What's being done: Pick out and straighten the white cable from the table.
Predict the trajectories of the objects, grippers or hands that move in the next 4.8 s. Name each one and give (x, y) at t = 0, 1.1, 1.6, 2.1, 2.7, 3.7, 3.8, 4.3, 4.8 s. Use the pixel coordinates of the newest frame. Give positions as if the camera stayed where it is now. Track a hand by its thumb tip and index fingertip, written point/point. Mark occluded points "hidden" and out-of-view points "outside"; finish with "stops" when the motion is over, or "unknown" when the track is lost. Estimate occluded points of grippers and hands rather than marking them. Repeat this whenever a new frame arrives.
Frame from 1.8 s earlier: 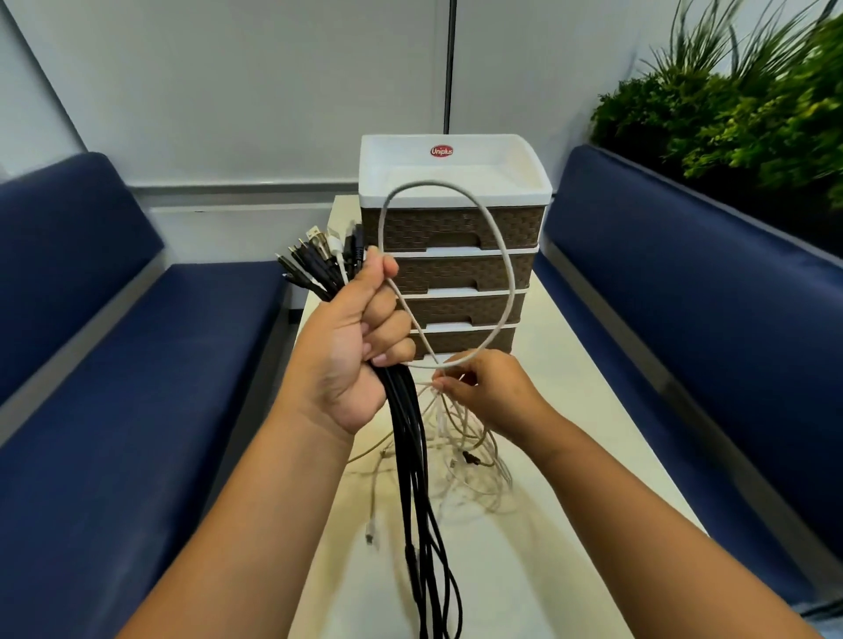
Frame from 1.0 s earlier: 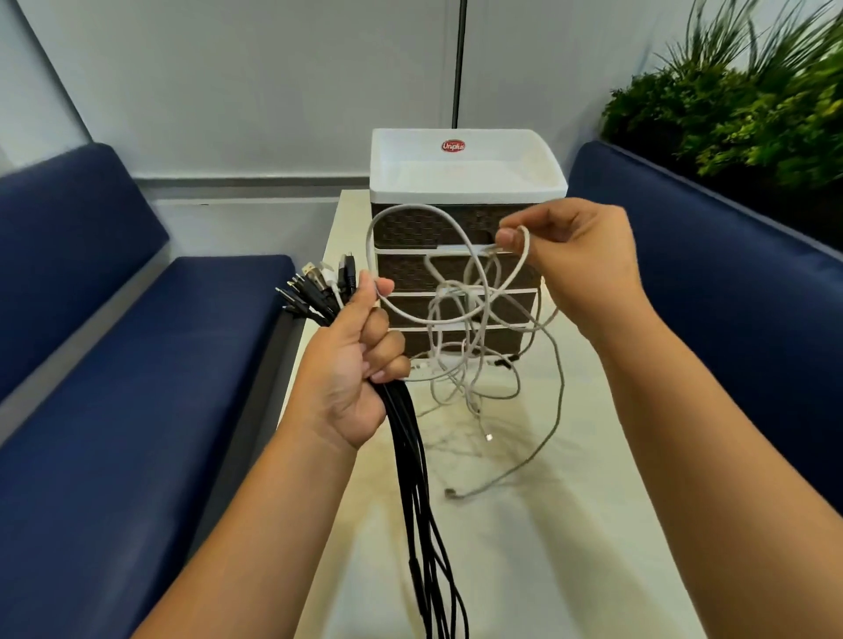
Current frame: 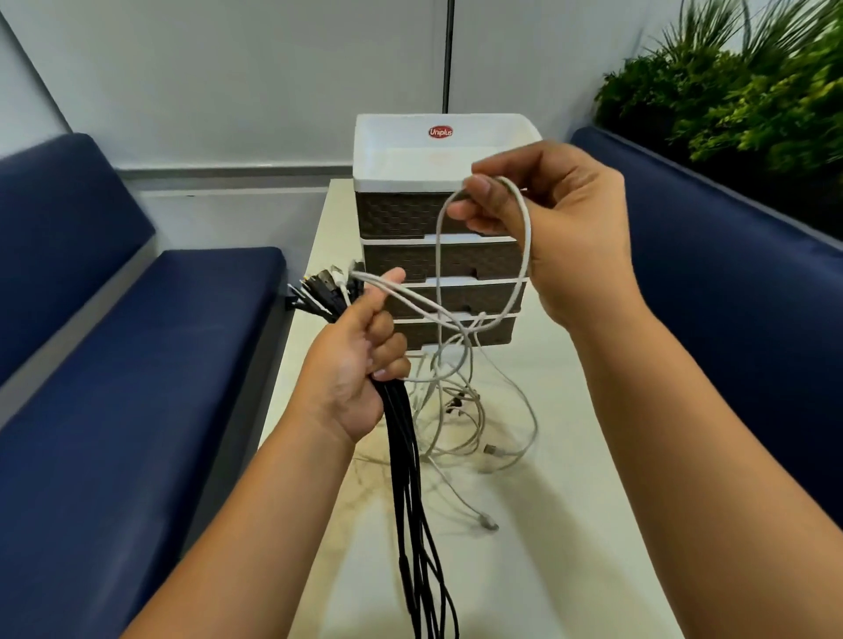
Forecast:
bundle of mostly black cables: (396, 402) (395, 390) (420, 403) (374, 472) (391, 473) (381, 471) (379, 471) (356, 547) outside
white cable: (524, 250) (532, 326) (540, 383) (498, 480) (498, 487) (505, 492) (504, 499) (506, 631) outside
off-white cable with black wrap: (456, 402) hidden hidden (424, 419) hidden (444, 425) stops
left hand: (387, 291)/(406, 275) (392, 275)/(402, 285) (429, 292)/(441, 302) (416, 364)/(413, 376) (421, 363)/(415, 364) (402, 364)/(398, 365) (400, 366)/(395, 367) (373, 388)/(406, 399) (399, 470)/(459, 496)
right hand: (476, 185)/(478, 177) (453, 425)/(457, 426) (413, 379)/(421, 379) (443, 338)/(438, 348) (470, 314)/(461, 333) (567, 250)/(547, 271) (578, 261)/(558, 282) (573, 433)/(567, 455) outside/(511, 626)

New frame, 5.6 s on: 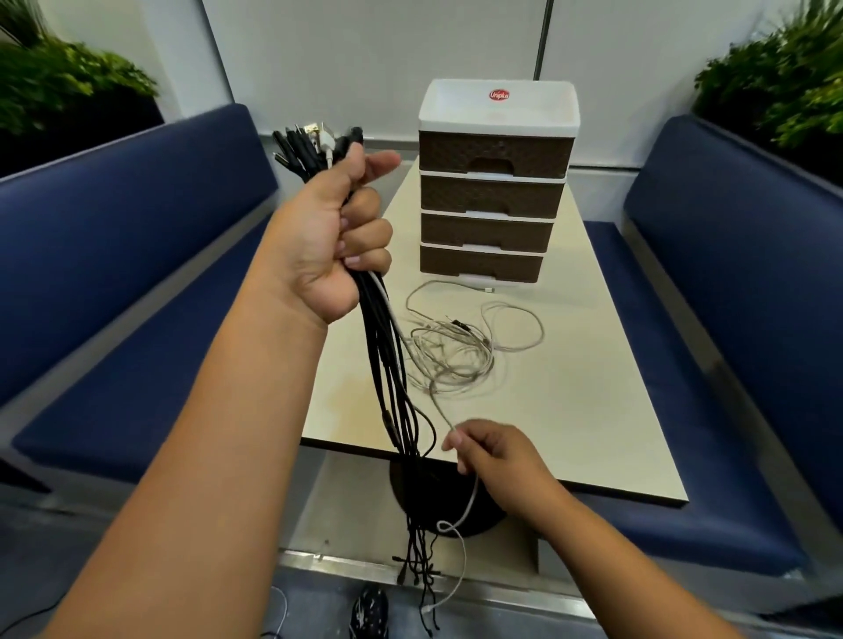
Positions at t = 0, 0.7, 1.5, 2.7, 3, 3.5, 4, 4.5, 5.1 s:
bundle of mostly black cables: (377, 316) (453, 328) (406, 308) (398, 271) (396, 260) (380, 244) (410, 251) (412, 259) (409, 240)
white cable: (441, 411) (481, 469) (429, 352) (419, 324) (416, 312) (402, 323) (422, 307) (427, 324) (422, 312)
off-white cable with black wrap: (460, 328) (460, 328) (460, 328) (464, 356) (457, 368) (499, 311) (493, 159) (448, 300) (275, 234)
left hand: (364, 152)/(397, 164) (464, 164)/(414, 215) (386, 182)/(363, 218) (399, 194)/(425, 192) (401, 178)/(404, 199) (370, 155)/(371, 182) (413, 163)/(409, 190) (412, 168)/(404, 191) (397, 136)/(387, 159)
right hand: (449, 434)/(444, 455) (393, 370)/(414, 341) (406, 385)/(411, 402) (420, 224)/(411, 240) (408, 237)/(406, 257) (466, 292)/(467, 306) (453, 103)/(445, 117) (424, 263)/(433, 248) (424, 276)/(427, 270)

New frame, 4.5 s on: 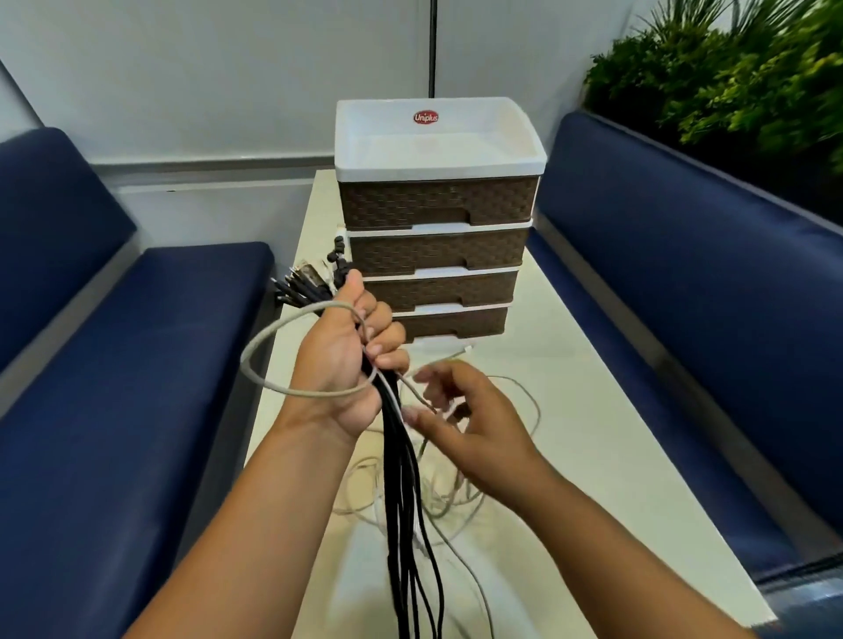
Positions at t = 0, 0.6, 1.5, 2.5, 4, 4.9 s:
bundle of mostly black cables: (394, 422) (388, 405) (369, 421) (404, 450) (407, 524) outside
white cable: (454, 551) (450, 551) (452, 563) (459, 573) outside outside
off-white cable with black wrap: (415, 390) (135, 378) (423, 288) (461, 334) (487, 395) outside
left hand: (360, 267)/(358, 316) (328, 228)/(327, 283) (300, 243)/(299, 298) (429, 284)/(443, 323) (374, 314)/(433, 313) (538, 546)/(623, 576)
right hand: (407, 410)/(415, 383) (408, 422)/(407, 408) (474, 204)/(465, 187) (423, 248)/(410, 219) (654, 416)/(649, 451) outside

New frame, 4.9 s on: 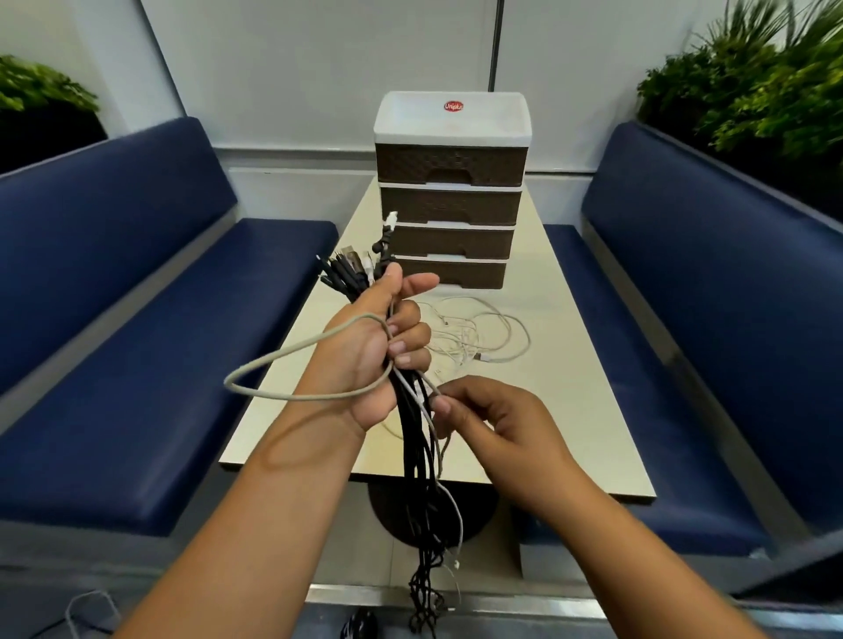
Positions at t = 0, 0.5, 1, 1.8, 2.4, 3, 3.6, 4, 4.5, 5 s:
bundle of mostly black cables: (412, 415) (384, 398) (408, 396) (387, 344) (375, 304) (363, 297) (368, 286) (365, 290) (374, 297) (370, 281)
white cable: (448, 494) (438, 515) hidden hidden hidden (393, 359) (389, 359) (387, 371) (393, 345) (389, 346)
off-white cable with black wrap: (296, 397) (461, 426) (435, 463) (420, 387) (403, 384) hidden hidden hidden hidden hidden
thick white cable: (439, 386) (439, 386) (439, 386) (439, 386) (444, 391) (432, 284) (374, 281) (434, 290) (402, 147) (399, 241)
left hand: (398, 264)/(436, 282) (343, 241)/(376, 254) (382, 243)/(389, 283) (334, 195)/(324, 244) (347, 198)/(336, 224) (387, 192)/(401, 222) (360, 188)/(363, 216) (336, 194)/(337, 222) (409, 200)/(423, 217) (373, 181)/(380, 200)
right hand: (434, 399)/(428, 413) (485, 476)/(483, 495) (470, 432)/(454, 388) (379, 441)/(418, 453) (458, 413)/(459, 417) (453, 222)/(444, 218) (374, 301)/(385, 323) (450, 345)/(447, 358) (395, 139)/(385, 135) (435, 306)/(436, 318)

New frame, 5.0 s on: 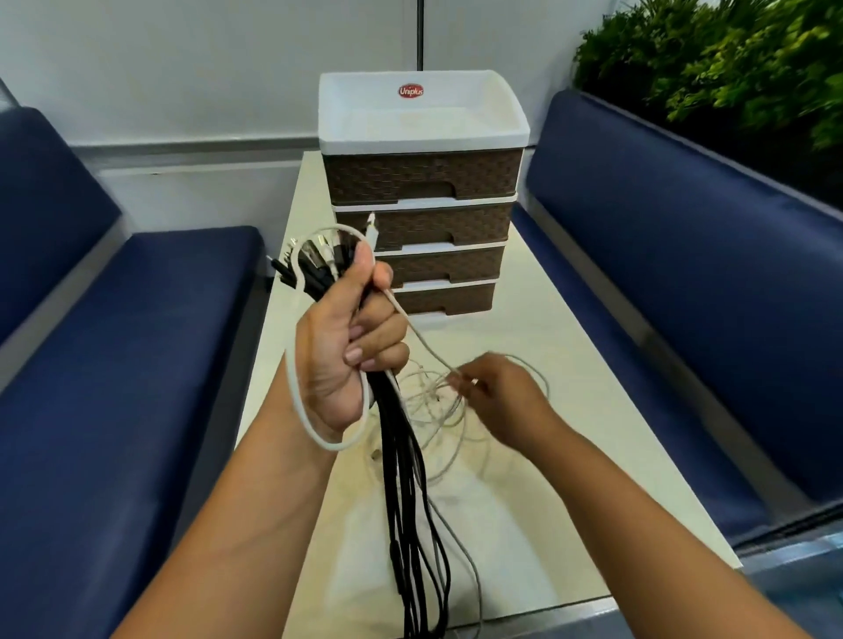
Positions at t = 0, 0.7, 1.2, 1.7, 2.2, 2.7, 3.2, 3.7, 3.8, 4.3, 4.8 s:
bundle of mostly black cables: (391, 415) (390, 415) (420, 420) (406, 418) (402, 435) (427, 491) (508, 622) outside outside (561, 549) (422, 450)
white cable: (454, 538) (455, 538) (477, 524) (471, 537) (481, 562) (524, 611) outside hidden hidden hidden hidden
thick white cable: (408, 323) (400, 187) (514, 228) (420, 263) (443, 257) (508, 294) (679, 632) outside outside (626, 608) (501, 558)
left hand: (364, 246)/(385, 280) (348, 250)/(397, 247) (407, 251)/(428, 289) (376, 246)/(393, 280) (351, 250)/(375, 284) (401, 288)/(447, 299) (453, 341)/(501, 406) (608, 302)/(684, 419) (690, 308)/(713, 454) (420, 247)/(438, 428) (266, 221)/(274, 348)
right hand: (451, 379)/(452, 392) (454, 126)/(433, 134) (474, 213)/(467, 144) (463, 275)/(459, 279) (513, 185)/(503, 185) (720, 274)/(711, 286) (762, 554)/(766, 567) outside outside/(706, 611) outside outside

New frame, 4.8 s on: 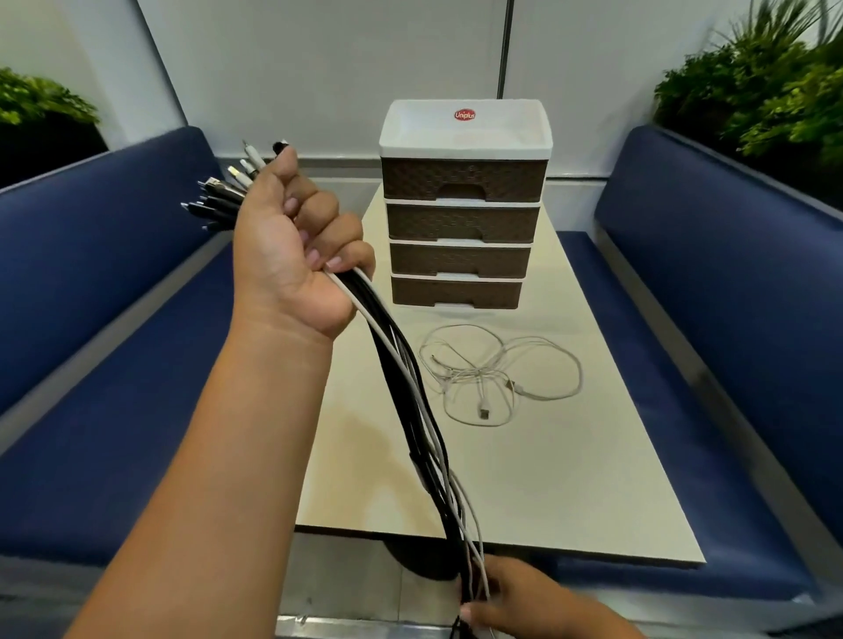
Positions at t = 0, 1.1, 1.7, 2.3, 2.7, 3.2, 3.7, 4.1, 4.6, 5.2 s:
bundle of mostly black cables: (391, 345) (380, 298) (384, 289) (381, 302) (359, 286) (344, 295) (345, 304) (349, 305) (365, 299) (410, 301)
thick white cable: (428, 422) (385, 357) (382, 322) (375, 351) (362, 352) (346, 353) (345, 361) (349, 357) (362, 329) (404, 362)
thin white USB cable: (580, 373) (548, 297) (413, 230) (388, 281) (454, 320) (508, 167) (466, 302) (488, 303) (450, 276) (505, 326)
thin white USB cable: (483, 414) (483, 414) (483, 414) (483, 414) (483, 414) (483, 414) (483, 414) (429, 464) (490, 347) (434, 361)
left hand: (299, 154)/(289, 214) (360, 179)/(353, 208) (397, 169)/(414, 205) (376, 178)/(376, 224) (319, 172)/(324, 214) (303, 172)/(301, 212) (302, 179)/(297, 224) (313, 182)/(307, 226) (362, 175)/(381, 211) (387, 156)/(393, 200)
right hand: (459, 620)/(452, 588) (553, 212)/(541, 218) (403, 232)/(390, 216) (381, 287)/(379, 296) (467, 343)/(475, 355) (522, 144)/(517, 146) (500, 350)/(516, 319) (439, 455)/(442, 460) (474, 248)/(467, 260) (432, 342)/(438, 389)

